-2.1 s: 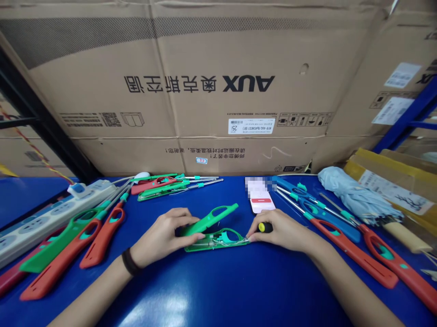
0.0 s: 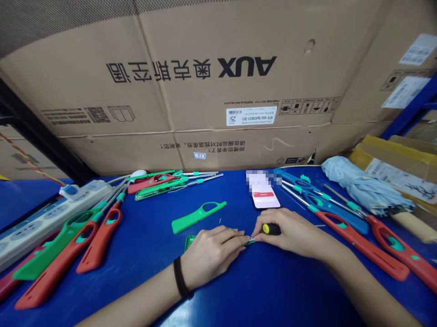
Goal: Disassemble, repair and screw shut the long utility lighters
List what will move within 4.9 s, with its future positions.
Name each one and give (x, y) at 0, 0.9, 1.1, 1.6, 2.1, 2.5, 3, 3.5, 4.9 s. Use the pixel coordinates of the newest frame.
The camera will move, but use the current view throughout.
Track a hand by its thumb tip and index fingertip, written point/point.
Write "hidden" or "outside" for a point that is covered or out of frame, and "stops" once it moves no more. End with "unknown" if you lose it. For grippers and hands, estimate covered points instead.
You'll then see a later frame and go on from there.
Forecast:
green lighter cover shell: (198, 217) (198, 217) (198, 217) (196, 213) (192, 215) (189, 203) (216, 218) (219, 233) (216, 241)
black and yellow screwdriver: (274, 230) (267, 260) (263, 262) (263, 252) (266, 226) (267, 227) (273, 222) (271, 234) (268, 237)
left hand: (243, 249)/(252, 241) (244, 249)/(247, 247) (237, 260)/(253, 246) (191, 219)/(197, 213) (187, 222)/(184, 215) (188, 208)/(185, 202) (208, 234)/(216, 212) (212, 245)/(213, 234) (207, 260)/(208, 239)
right hand: (257, 237)/(256, 239) (266, 251)/(251, 248) (267, 255)/(248, 242) (260, 249)/(245, 237) (250, 223)/(242, 221) (250, 223)/(243, 222) (249, 223)/(249, 208) (251, 237)/(246, 232) (250, 242)/(245, 238)

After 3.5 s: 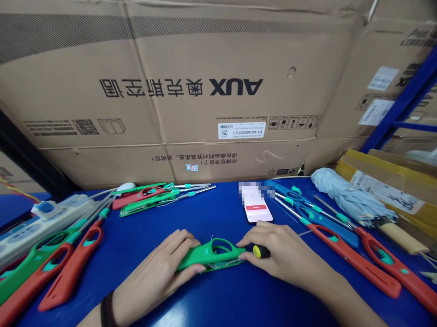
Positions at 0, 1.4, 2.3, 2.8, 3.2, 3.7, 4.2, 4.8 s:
green lighter cover shell: (210, 253) (206, 262) (204, 260) (203, 261) (204, 260) (203, 260) (204, 261) (206, 257)
black and yellow screwdriver: (264, 252) (262, 255) (261, 255) (261, 259) (260, 259) (260, 262) stops
left hand: (202, 266)/(203, 253) (196, 285)/(198, 259) (185, 283)/(191, 257) (185, 282)/(191, 256) (184, 281)/(190, 257) (183, 276)/(190, 254) (184, 278)/(193, 251) (187, 272)/(194, 249)
right hand: (244, 256)/(238, 250) (243, 261)/(237, 257) (243, 260)/(238, 259) (243, 265)/(237, 262) (242, 266)/(238, 265) (244, 263)/(237, 263) stops

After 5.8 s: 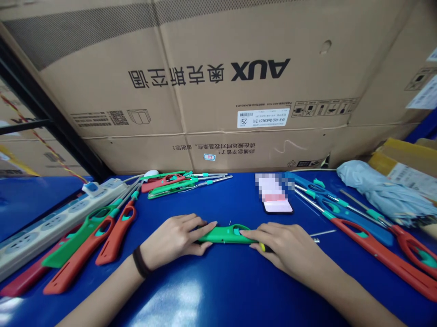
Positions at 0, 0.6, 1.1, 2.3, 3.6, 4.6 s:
black and yellow screwdriver: (269, 247) (271, 243) (269, 247) (274, 244) (280, 240) (276, 241)
left hand: (211, 242)/(218, 226) (215, 250)/(220, 226) (212, 250)/(215, 234) (210, 276)/(218, 227) (210, 248)/(219, 225) (216, 245)/(220, 226)
right hand: (258, 245)/(240, 232) (254, 241)/(245, 236) (251, 244)/(243, 241) (255, 241)/(246, 239) (263, 240)/(255, 238) (263, 240)/(257, 241)

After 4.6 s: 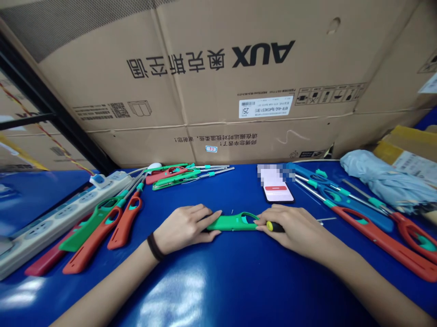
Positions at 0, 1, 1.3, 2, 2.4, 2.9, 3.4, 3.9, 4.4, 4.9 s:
black and yellow screwdriver: (277, 227) (277, 230) (270, 240) (279, 240) (273, 242) (267, 237) (280, 229) (290, 226) (283, 230) (279, 235)
left hand: (219, 231)/(223, 214) (222, 233)/(216, 224) (230, 241)/(229, 225) (228, 237)/(226, 220) (227, 233)/(226, 218) (230, 233)/(226, 222) (225, 234)/(225, 219) (223, 232)/(223, 218) (218, 228)/(218, 216) (224, 235)/(223, 225)
right hand: (264, 226)/(259, 227) (262, 225)/(261, 226) (254, 236)/(252, 233) (257, 236)/(250, 227) (266, 228)/(246, 228) (256, 224)/(243, 222) (257, 229)/(252, 220) (272, 223)/(264, 220) (262, 232)/(261, 219) (257, 233)/(251, 227)

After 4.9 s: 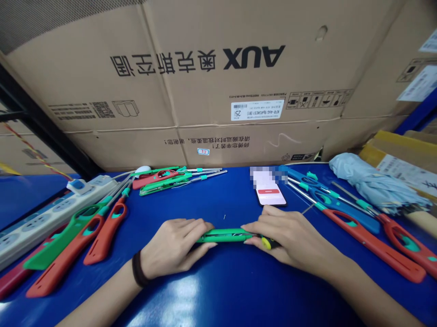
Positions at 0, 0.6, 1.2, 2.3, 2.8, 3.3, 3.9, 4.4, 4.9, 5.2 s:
green lighter cover shell: (221, 233) (221, 229) (220, 234) (223, 231) (243, 196) (229, 202) stops
green lighter body with metal nozzle: (234, 239) (234, 234) (233, 239) (234, 242) (235, 243) (244, 259) (232, 239) (235, 239) stops
black and yellow screwdriver: (272, 242) (270, 233) (266, 236) (273, 233) (295, 207) (271, 211) (274, 232) (273, 236) (265, 260) (265, 255)
left hand: (215, 244)/(214, 233) (216, 241)/(222, 223) (216, 243)/(225, 229) (220, 254)/(225, 220) (217, 255)/(220, 231) (227, 270)/(230, 252) (214, 249)/(218, 237) (220, 251)/(231, 242) stops
right hand: (250, 241)/(243, 234) (256, 231)/(250, 231) (248, 238)/(250, 236) (250, 231)/(241, 227) (273, 199)/(269, 197) (252, 206)/(250, 201) (256, 237)/(256, 236) (259, 236)/(253, 240) (269, 252)/(246, 241) (263, 249)/(248, 243)

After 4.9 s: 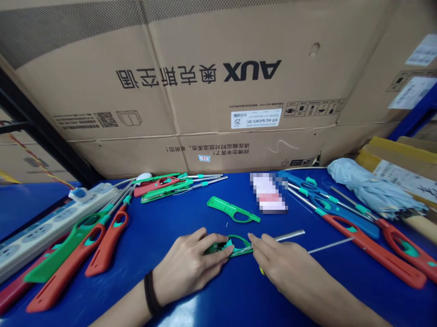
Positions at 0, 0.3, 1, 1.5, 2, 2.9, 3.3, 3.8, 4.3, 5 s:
green lighter cover shell: (232, 210) (232, 210) (232, 210) (230, 209) (233, 207) (234, 213) (235, 216) (236, 211) (229, 228) (224, 237)
black and yellow screwdriver: (268, 268) (268, 262) (253, 252) (263, 224) (259, 217) (276, 214) (274, 218) (277, 215) (273, 224) (278, 219)
left hand: (225, 259)/(236, 249) (226, 259)/(236, 250) (226, 261)/(230, 253) (229, 264)/(235, 254) (225, 254)/(232, 244) (228, 257)/(235, 249) (228, 257)/(239, 250) (227, 260)/(241, 250) (211, 231)/(222, 219) (218, 248)/(225, 229)
right hand: (272, 259)/(249, 249) (266, 256)/(251, 251) (254, 250)/(244, 253) (246, 221)/(243, 218) (251, 215)/(247, 215) (258, 207)/(251, 207) (257, 210)/(249, 208) (259, 207)/(251, 205) (254, 217)/(246, 216) (254, 217)/(250, 218)

